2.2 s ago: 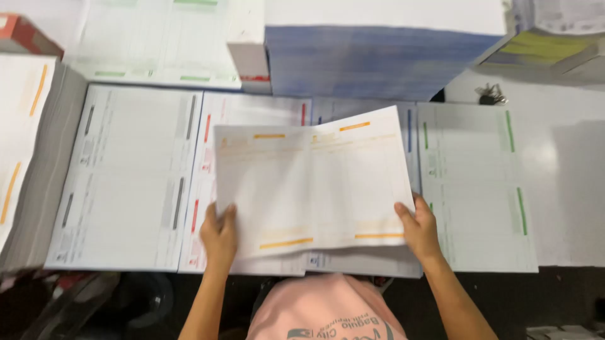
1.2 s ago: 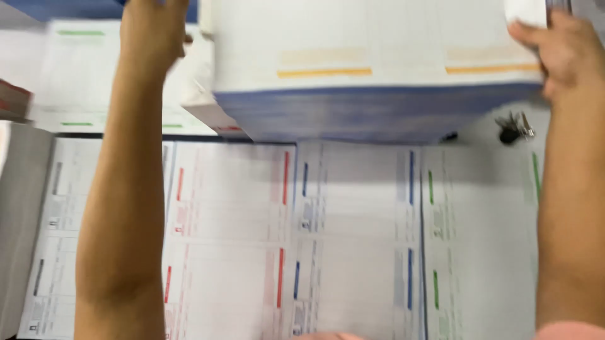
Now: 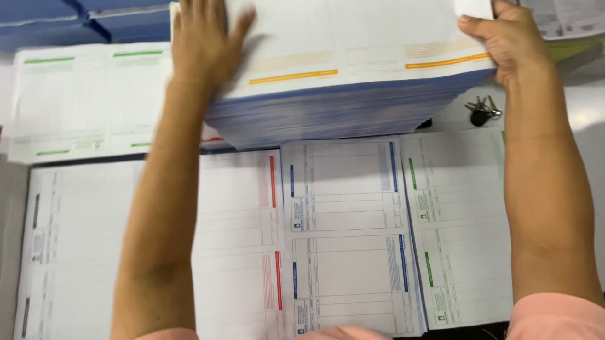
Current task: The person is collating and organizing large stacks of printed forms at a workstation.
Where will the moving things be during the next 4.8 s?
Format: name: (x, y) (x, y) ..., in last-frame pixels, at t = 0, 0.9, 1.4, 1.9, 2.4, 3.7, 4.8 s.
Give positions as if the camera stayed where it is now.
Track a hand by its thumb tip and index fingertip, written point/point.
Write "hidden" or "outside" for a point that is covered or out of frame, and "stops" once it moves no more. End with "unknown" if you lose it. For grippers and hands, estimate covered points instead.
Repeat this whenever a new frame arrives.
bundle of collated orange-marked forms: (345, 40) (335, 21) (335, 21) (335, 21) hidden hidden hidden
orange-marked form set: outside outside outside outside outside outside (10, 309)
left hand: (254, 24)/outside (240, 24)/outside (231, 9)/outside (208, 26)/outside outside outside outside

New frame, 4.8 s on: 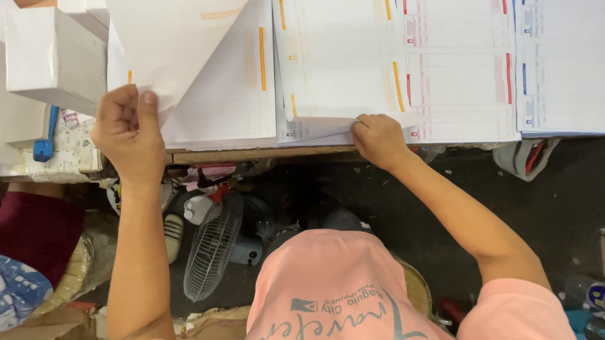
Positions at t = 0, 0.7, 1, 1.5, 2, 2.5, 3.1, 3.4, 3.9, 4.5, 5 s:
orange-marked form set: (340, 57) (344, 62) (342, 50) (465, 69) (488, 58) (488, 46) (576, 45) outside (584, 45) (602, 27) outside
orange-marked form set: (175, 52) (201, 58) (220, 73) (337, 66) (366, 63) (374, 42) (424, 60) (499, 51) (470, 56) (513, 40) (601, 30)
left hand: (150, 97)/(143, 100) (169, 102)/(156, 96) (246, 124)/(260, 103) (355, 158)/(360, 150) (370, 145)/(363, 143) (351, 104)/(342, 104) (454, 145)/(456, 141) (500, 132)/(498, 128) (474, 125)/(459, 123) (498, 86)/(487, 89) (572, 111)/(601, 82)
right hand: (356, 136)/(358, 134) (352, 142)/(362, 137) (386, 92)/(392, 87) (468, 156)/(472, 156) (482, 142)/(482, 141) (525, 97)/(523, 99) (570, 134)/(575, 119) outside (601, 129)/outside outside outside

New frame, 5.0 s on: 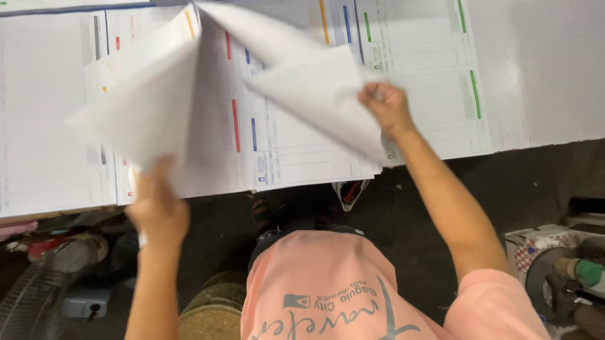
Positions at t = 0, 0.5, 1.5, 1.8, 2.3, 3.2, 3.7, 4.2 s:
orange-marked form set: (307, 80) (357, 113) (414, 76) (464, 60) (500, 51) (444, 71) (435, 74) (422, 78)
orange-marked form set: (147, 104) (239, 113) (292, 103) (295, 103) (370, 128) hidden hidden hidden
left hand: (166, 181)/(164, 155) (313, 189)/(314, 178) (314, 172)/(315, 165) (310, 168)/(312, 162) (395, 184)/(411, 174) (398, 164)/(397, 160) (342, 177)/(349, 155) (349, 189)/(346, 165)
right hand: (358, 95)/(361, 86) (376, 185)/(376, 173) (440, 149)/(446, 148) (494, 106)/(495, 101) (492, 117)/(497, 109) (458, 147)/(457, 141) (433, 165)/(436, 155) (442, 151)/(447, 149)

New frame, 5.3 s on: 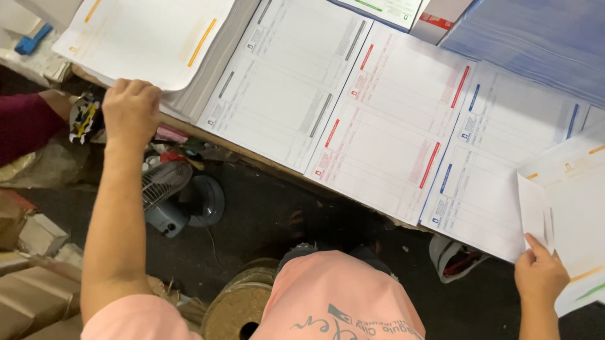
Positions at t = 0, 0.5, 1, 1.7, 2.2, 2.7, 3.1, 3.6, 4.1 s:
orange-marked form set: (572, 217) (556, 217) (571, 210) (592, 235) (590, 240) outside outside outside outside
orange-marked form set: (147, 28) (114, 21) (238, 70) (317, 102) (364, 125) (452, 166) (481, 171) (485, 180) (564, 206)
left hand: (157, 95)/(155, 93) (158, 54)/(162, 50) (262, 170)/(268, 160) (346, 191)/(363, 188) (378, 208)/(372, 205) (468, 239)/(494, 237) (501, 265)/(504, 262) (506, 258)/(497, 252) (559, 306)/(587, 307)
right hand: (534, 254)/(528, 242) (524, 262)/(519, 248) (512, 250)/(507, 240) (511, 258)/(509, 246) (514, 255)/(514, 245) outside outside outside outside

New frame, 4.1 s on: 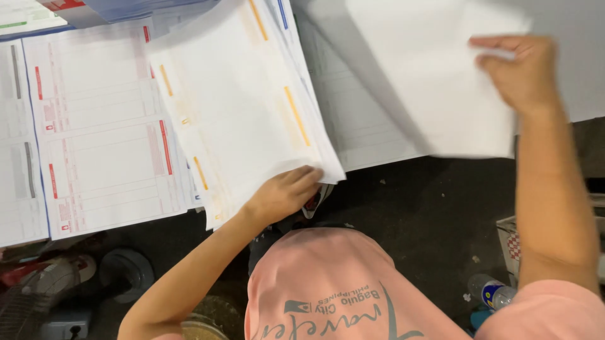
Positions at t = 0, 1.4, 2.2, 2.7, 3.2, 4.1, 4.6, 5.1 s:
orange-marked form set: (430, 71) (355, 75) (366, 23) (327, 119) (323, 125) (314, 127) (304, 112) (318, 116)
left hand: (307, 193)/(319, 181) (333, 166)/(336, 162) (241, 174)/(225, 148) outside outside (15, 260)/(21, 243) (3, 256)/(6, 246) (1, 243)/outside
right hand: (480, 59)/(473, 45) (386, 139)/(387, 137) (393, 107)/(383, 89) (320, 170)/(307, 163) (326, 167)/(320, 164) (314, 174)/(308, 171) (307, 171)/(299, 166) (307, 172)/(300, 164)

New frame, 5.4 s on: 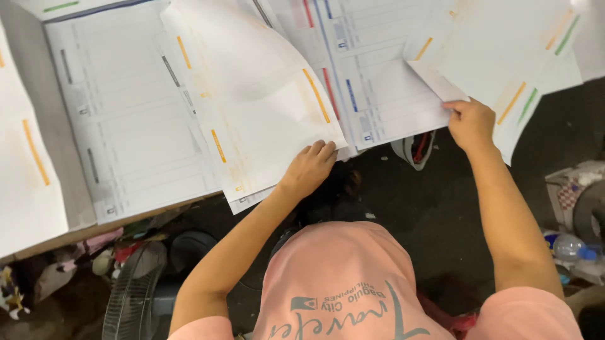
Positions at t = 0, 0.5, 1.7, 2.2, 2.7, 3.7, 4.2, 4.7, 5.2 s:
orange-marked form set: (496, 61) (494, 59) outside (604, 14) outside outside (548, 6) (533, 8) outside
orange-marked form set: (255, 99) (265, 90) (463, 36) (472, 24) (497, 27) hidden hidden hidden hidden
left hand: (325, 166)/(335, 152) (329, 149)/(321, 151) (473, 113)/(470, 111) (458, 76)/(448, 76) (527, 102)/(539, 92) (465, 80)/(452, 58) (458, 86)/(439, 66) (456, 87)/(435, 68) (444, 89)/(428, 68)
right hand: (457, 112)/(446, 106) (455, 113)/(444, 105) outside outside outside outside/(597, 22) (553, 88)/(558, 78) (562, 76)/(571, 72) outside/(591, 15)

